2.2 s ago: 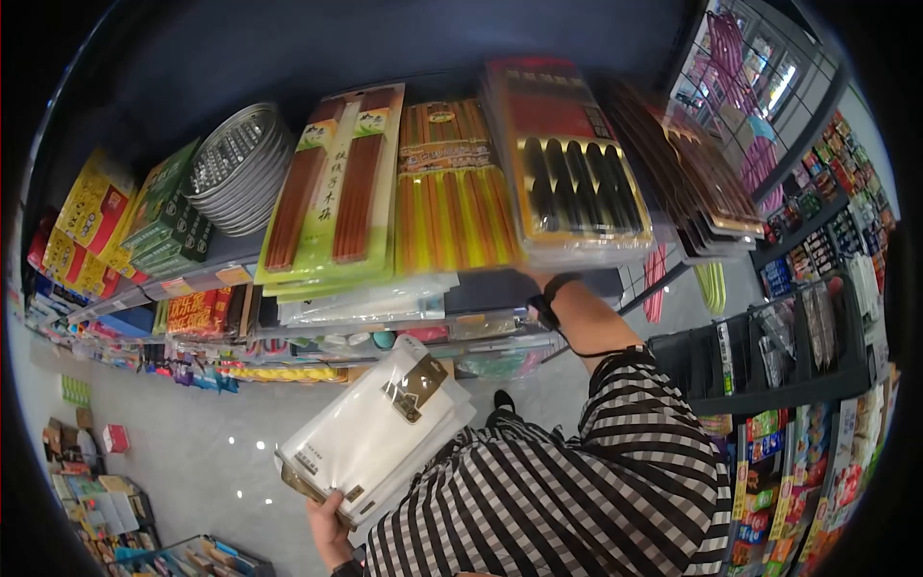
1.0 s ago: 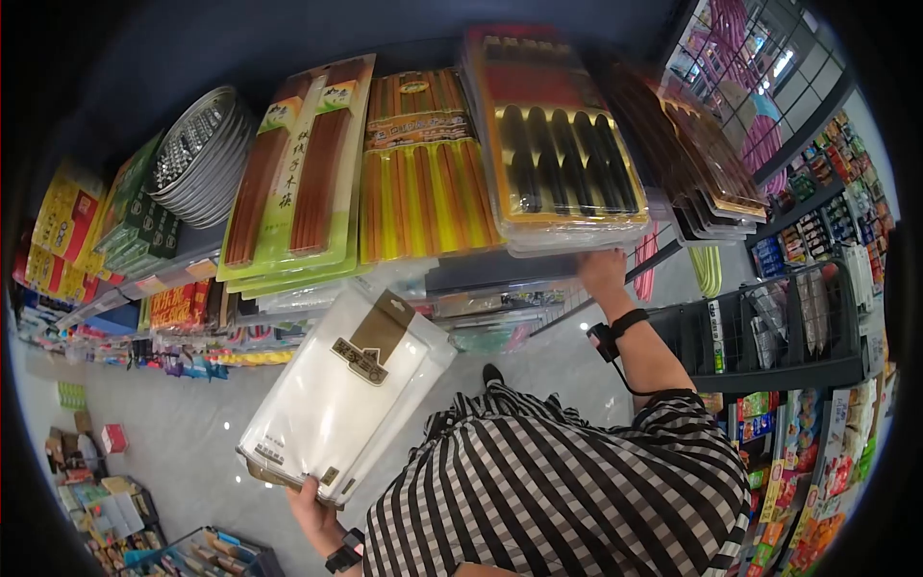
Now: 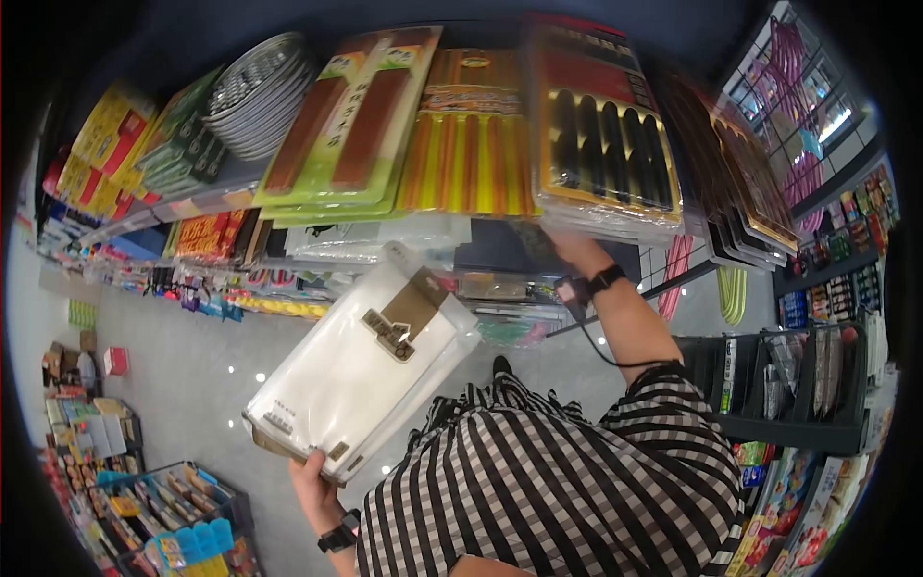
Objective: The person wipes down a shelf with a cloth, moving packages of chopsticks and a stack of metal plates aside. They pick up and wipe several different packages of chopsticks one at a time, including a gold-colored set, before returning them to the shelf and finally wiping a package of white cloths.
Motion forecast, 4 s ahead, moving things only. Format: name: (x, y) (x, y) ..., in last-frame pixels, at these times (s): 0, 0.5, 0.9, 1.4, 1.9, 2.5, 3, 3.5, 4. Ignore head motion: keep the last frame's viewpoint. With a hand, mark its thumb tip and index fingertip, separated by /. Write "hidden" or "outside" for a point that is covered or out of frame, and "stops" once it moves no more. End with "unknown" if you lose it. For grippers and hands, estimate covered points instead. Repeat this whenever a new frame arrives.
stack of white packages with gold-brown labels: (361, 368) (404, 329) (370, 349) (445, 303) (572, 254) (573, 249) (543, 258) (530, 276) (537, 273)
gray checkered cloth: (537, 242) (331, 431) (559, 350) (533, 370) (597, 412) (635, 385) (602, 274) (616, 288) (586, 304)
left hand: (318, 452)/(308, 426) (334, 397)/(344, 372) (298, 417)/(297, 382) (370, 339)/(373, 314) (526, 278)/(522, 240) (537, 223)/(542, 203) (490, 233)/(489, 219) (467, 238)/(468, 226) (470, 255)/(459, 263)
right hand: (539, 229)/(535, 209) (383, 429)/(341, 427) (562, 334)/(557, 326) (536, 374)/(536, 362) (596, 415)/(595, 409) (638, 397)/(637, 379) (612, 257)/(616, 234) (625, 245)/(620, 234) (601, 296)/(608, 260)

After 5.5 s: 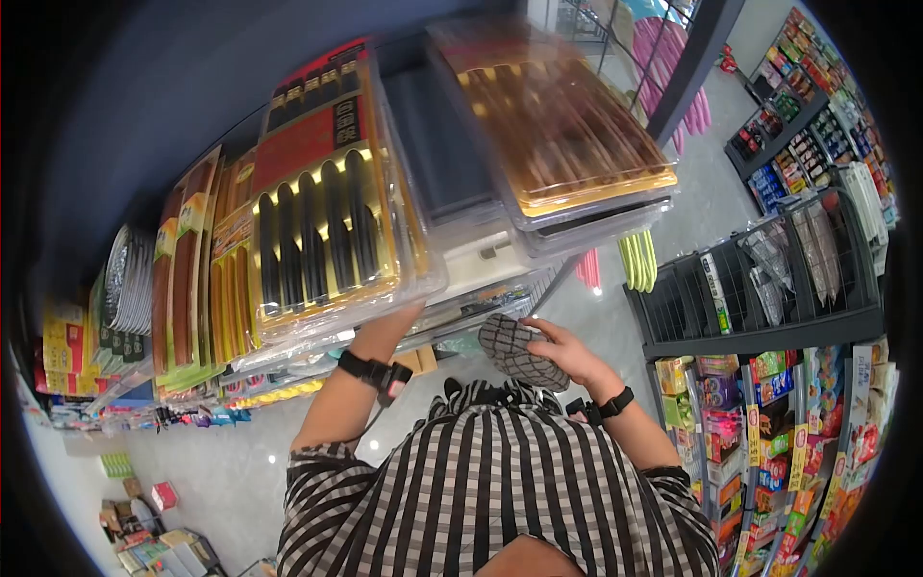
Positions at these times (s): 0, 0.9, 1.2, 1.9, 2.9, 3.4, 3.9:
stack of white packages with gold-brown labels: (473, 264) (469, 262) (473, 252) (466, 248) (429, 276) stops
gray checkered cloth: (519, 352) (527, 348) (508, 330) (502, 278) (488, 314) (342, 330) (336, 313)
stack of white packages with black and teal cartoon print: (288, 351) (288, 351) (288, 351) (288, 351) (288, 351) (288, 351) (274, 328)
left hand: (415, 275)/(414, 256) (441, 301)/(439, 260) (430, 281)/(421, 250) (423, 288)/(415, 261) (364, 347)/(337, 333) (241, 372)/(227, 367) (238, 353)/(225, 347)
right hand: (530, 347)/(521, 324) (535, 345)/(530, 323) (517, 325)/(517, 291) (517, 253)/(504, 257) (505, 295)/(490, 297) (346, 321)/(344, 302) (343, 295)/(333, 298)

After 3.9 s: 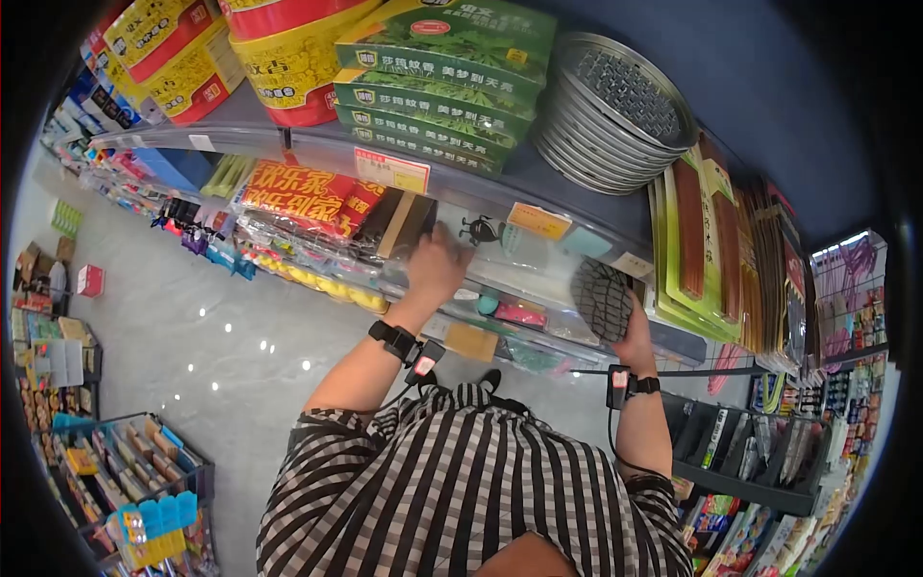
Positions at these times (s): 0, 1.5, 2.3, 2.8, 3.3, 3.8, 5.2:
gray checkered cloth: (601, 299) (622, 338) (622, 362) (620, 353) (611, 327) hidden (515, 469)
stack of white packages with black and teal cartoon print: (526, 260) (535, 282) (527, 283) (527, 276) (521, 271) (525, 273) (534, 259)
left hand: (470, 251)/(438, 226) (468, 238)/(461, 232) (483, 234)/(483, 232) (479, 270)/(486, 242) (474, 265)/(469, 233) (480, 256)/(483, 234) (428, 529)/(424, 513)
right hand: (627, 294)/(609, 287) (663, 335)/(654, 327) (651, 345)/(635, 335) (653, 328)/(640, 321) (643, 310)/(634, 304) unknown

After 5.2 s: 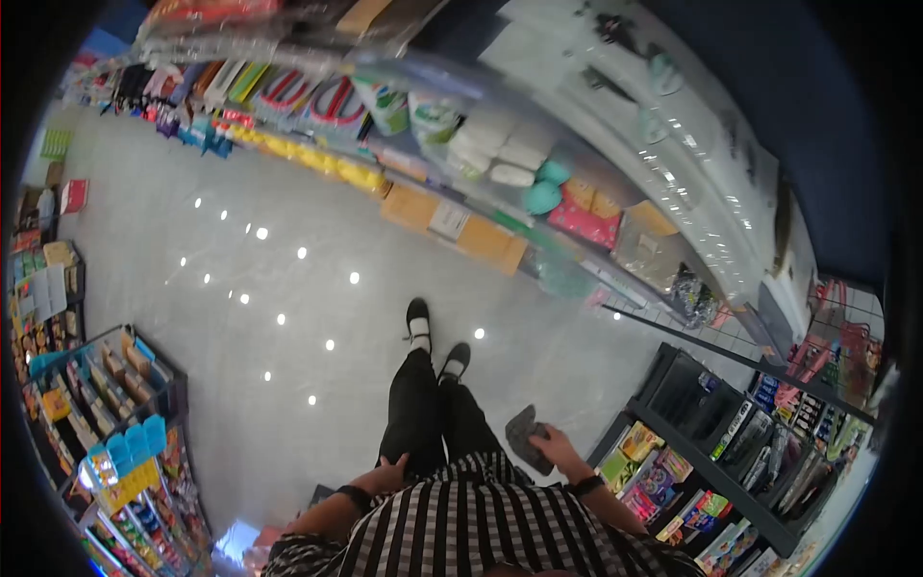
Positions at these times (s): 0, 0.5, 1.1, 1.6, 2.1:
gray checkered cloth: (528, 437) (632, 406) (699, 340) (773, 323) (746, 284)
stack of white packages with black and teal cartoon print: (663, 144) (663, 144) (663, 144) (675, 149) (649, 160)
left hand: (407, 483)/(405, 460) (572, 274)/(589, 231) (636, 261)/(661, 211) (654, 61)/(634, 22) (578, 22)/(566, 4)
right hand: (529, 438)/(532, 426) (644, 424)/(658, 373) (725, 339)/(717, 292) (808, 321)/(791, 282) (751, 299)/(768, 254)

